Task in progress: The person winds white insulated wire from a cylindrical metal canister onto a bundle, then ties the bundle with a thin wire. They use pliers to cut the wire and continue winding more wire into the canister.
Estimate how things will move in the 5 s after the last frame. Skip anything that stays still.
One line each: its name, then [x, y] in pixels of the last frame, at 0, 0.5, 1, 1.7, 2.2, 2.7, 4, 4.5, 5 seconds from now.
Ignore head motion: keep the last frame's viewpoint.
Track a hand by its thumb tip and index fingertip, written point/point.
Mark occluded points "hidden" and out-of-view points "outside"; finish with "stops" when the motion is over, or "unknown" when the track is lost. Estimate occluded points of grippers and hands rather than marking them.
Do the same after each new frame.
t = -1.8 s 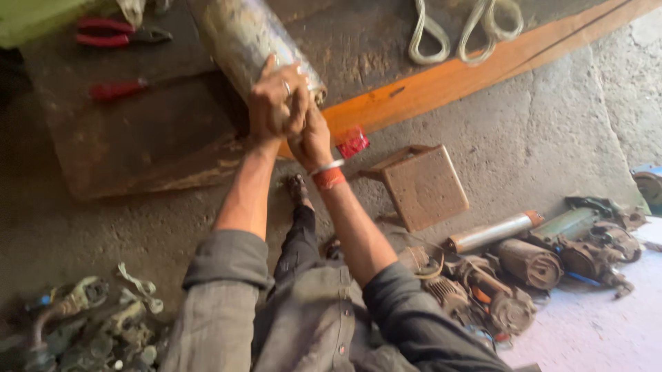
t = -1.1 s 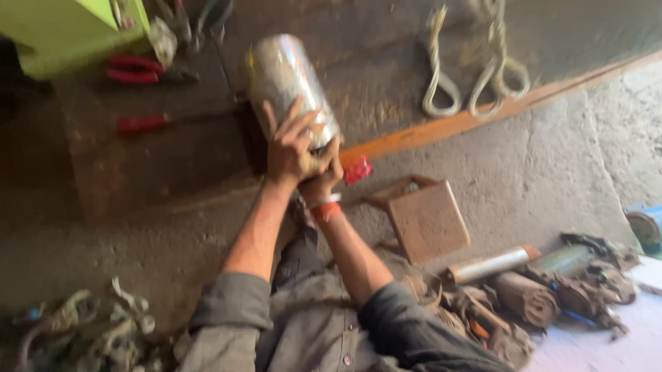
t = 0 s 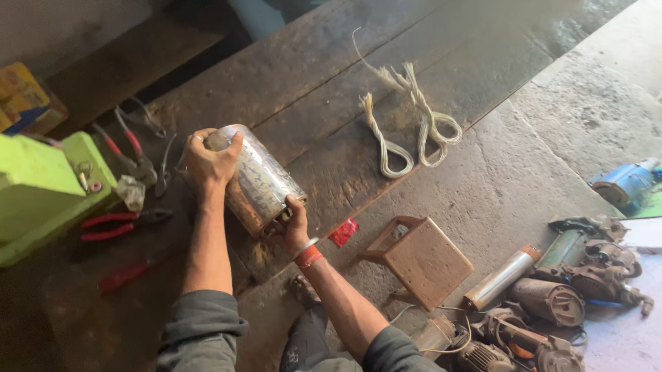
cylindrical metal canister (motor stator): [254, 178] [243, 159] [259, 155] [256, 160] [246, 149] [250, 153] [244, 168] [252, 164] [253, 180]
single hank of white wire: hidden hidden hidden hidden hidden hidden [267, 222] [275, 218] [282, 230]
left hand: [239, 131]/[216, 129] [302, 172]/[285, 162] [294, 170]/[283, 164] [280, 168]/[270, 166] [294, 176]/[277, 156] [299, 166]/[279, 144] [281, 182]/[256, 166] [290, 166]/[262, 152] [286, 181]/[259, 165]
right hand: [293, 196]/[275, 199] [305, 176]/[282, 166] [303, 177]/[288, 185] [292, 185]/[287, 197] [287, 185]/[284, 196] [285, 180]/[281, 202] [280, 200]/[271, 210] [285, 216]/[276, 227] [287, 213]/[287, 229]

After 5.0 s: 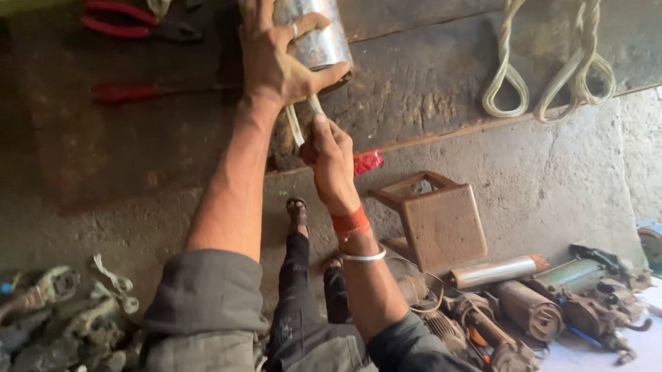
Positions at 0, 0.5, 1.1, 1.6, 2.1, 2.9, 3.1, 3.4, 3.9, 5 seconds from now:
cylindrical metal canister (motor stator): [298, 33] [307, 27] [292, 14] outside outside outside outside outside outside [296, 76]
single hank of white wire: [307, 126] [312, 136] [428, 207] [324, 124] [235, 27] [234, 41] [152, 120] [21, 287] hidden hidden
left hand: [344, 58]/[315, 10] [340, 56]/[312, 10] [341, 43]/outside [351, 168]/[342, 133] outside [230, 29]/[259, 65] [133, 136]/[168, 143] [40, 293]/[60, 288] [151, 172]/[162, 176] [218, 103]/[245, 95]
right hand: [324, 107]/[315, 128] [333, 159]/[323, 179] [476, 257]/[450, 272] [397, 135]/[374, 149] [242, 89]/[269, 49] [277, 26]/outside outside outside outside [260, 153]/[246, 121]

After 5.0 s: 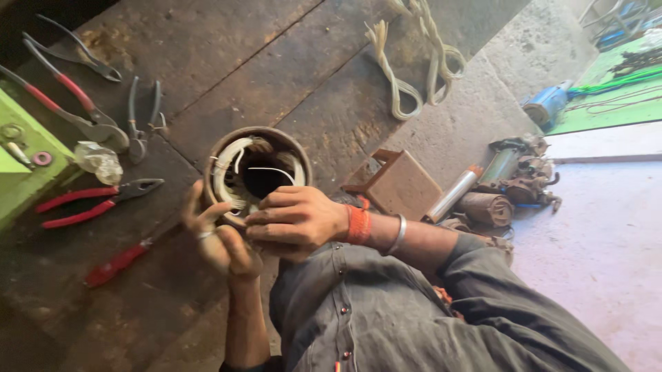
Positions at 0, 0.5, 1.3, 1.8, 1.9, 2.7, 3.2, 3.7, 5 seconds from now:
cylindrical metal canister (motor stator): [258, 181] [265, 169] stops
bundle of looped white wire hanks: [416, 64] [412, 62] [381, 70] [344, 77] [360, 82] [401, 90] [395, 99] [389, 104] [373, 115]
left hand: [226, 232]/[232, 212] [385, 139]/[380, 144] [390, 71]/[385, 72] [395, 110]/[338, 66] [413, 124]/[357, 64] [414, 161]/[371, 85] [396, 145]/[382, 126] [391, 140]/[385, 132] [375, 135]/[369, 132]
right hand: [269, 244]/[253, 233] [419, 42]/[439, 21] [398, 67]/[382, 64] [374, 144]/[348, 68] [372, 149]/[355, 66] [393, 130]/[389, 88] [392, 107]/[395, 95] [408, 88]/[394, 97] [533, 57]/[520, 66]

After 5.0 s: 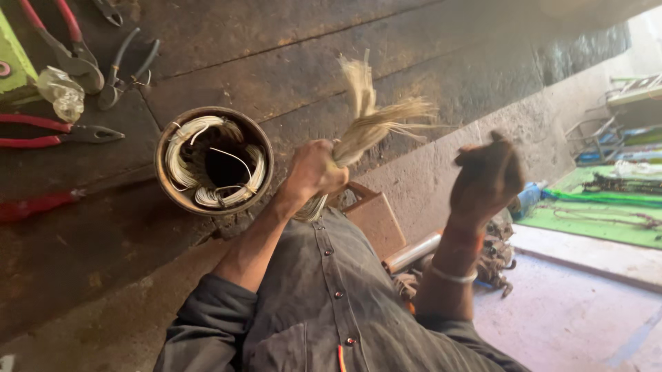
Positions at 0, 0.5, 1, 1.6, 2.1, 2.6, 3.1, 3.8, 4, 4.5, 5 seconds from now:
bundle of looped white wire hanks: [346, 147] [354, 156] [351, 140] [341, 139] [338, 130] [330, 140] [317, 135] [336, 142] [339, 140] [323, 129] [343, 137]
left hand: [341, 165]/[337, 161] [355, 183]/[352, 180] [350, 139]/[354, 147] [334, 133]/[335, 114] [340, 134]/[323, 96] [348, 160]/[342, 148] [333, 149]/[325, 127] [344, 152]/[337, 137] [343, 155]/[330, 138] [326, 133]/[308, 110] [359, 165]/[354, 159]
right hand: [492, 136]/[479, 140] [509, 115]/[508, 99] [363, 138]/[352, 129] [373, 132]/[355, 124] [352, 119]/[343, 115] [372, 96]/[386, 66] [378, 121]/[375, 101] [381, 177]/[371, 173] [421, 155]/[408, 157] [397, 205]/[396, 188] [393, 160]/[385, 150]

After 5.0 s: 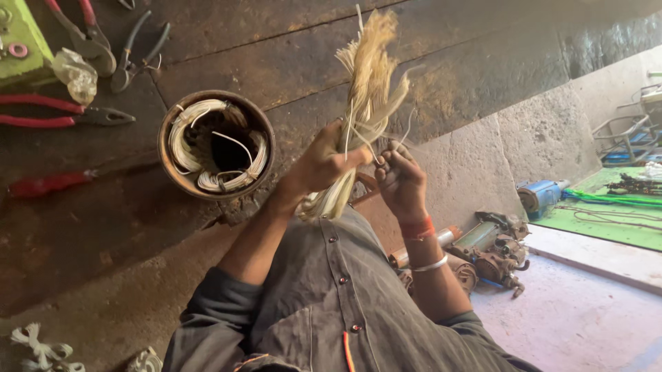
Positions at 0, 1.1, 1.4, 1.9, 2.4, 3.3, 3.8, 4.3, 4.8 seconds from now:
bundle of looped white wire hanks: [352, 129] [332, 122] [339, 114] [326, 104] [355, 123] [384, 140] [373, 109] [360, 121] [353, 123]
left hand: [367, 158]/[363, 151] [358, 126]/[351, 113] [358, 108]/[350, 101] [341, 109]/[337, 113] [366, 152]/[363, 149] [403, 159]/[404, 141] [381, 124]/[359, 112] [369, 141]/[371, 141] [367, 136]/[362, 142]
right hand: [403, 155]/[396, 145] [353, 112]/[341, 102] [344, 179]/[338, 160] [347, 176]/[343, 165] [416, 128]/[407, 127] [352, 96]/[337, 96] [370, 148]/[378, 128] [382, 134]/[379, 128] [414, 143]/[409, 137]

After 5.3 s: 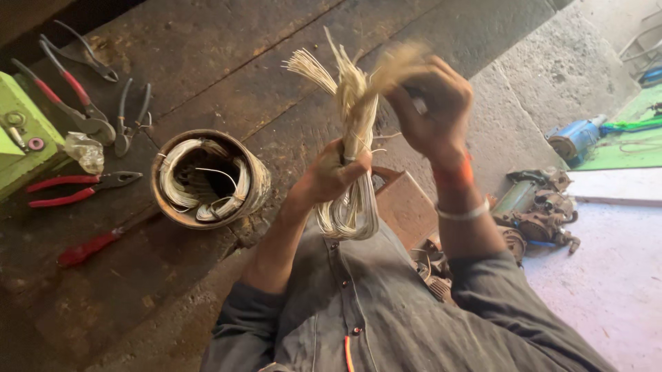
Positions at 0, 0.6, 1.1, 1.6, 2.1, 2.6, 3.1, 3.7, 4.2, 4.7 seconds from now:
bundle of looped white wire hanks: [354, 143] [348, 141] [410, 184] [335, 139] [325, 132] [327, 130] [339, 148] [373, 139] [362, 127] [371, 122]
left hand: [365, 158]/[361, 162] [351, 156]/[344, 146] [398, 194]/[398, 178] [350, 145]/[351, 148] [329, 138]/[346, 144] [340, 139]/[345, 152] [354, 154]/[354, 158] [384, 155]/[375, 146] [372, 139]/[361, 131] [387, 137]/[361, 126]
right hand: [384, 87]/[395, 83] [359, 199]/[351, 193] [398, 148]/[402, 139] [373, 150]/[374, 154] [366, 145]/[371, 147] [361, 165]/[350, 154] [359, 166]/[356, 149] [399, 159]/[394, 155] [378, 150]/[373, 142] [379, 137]/[377, 144]

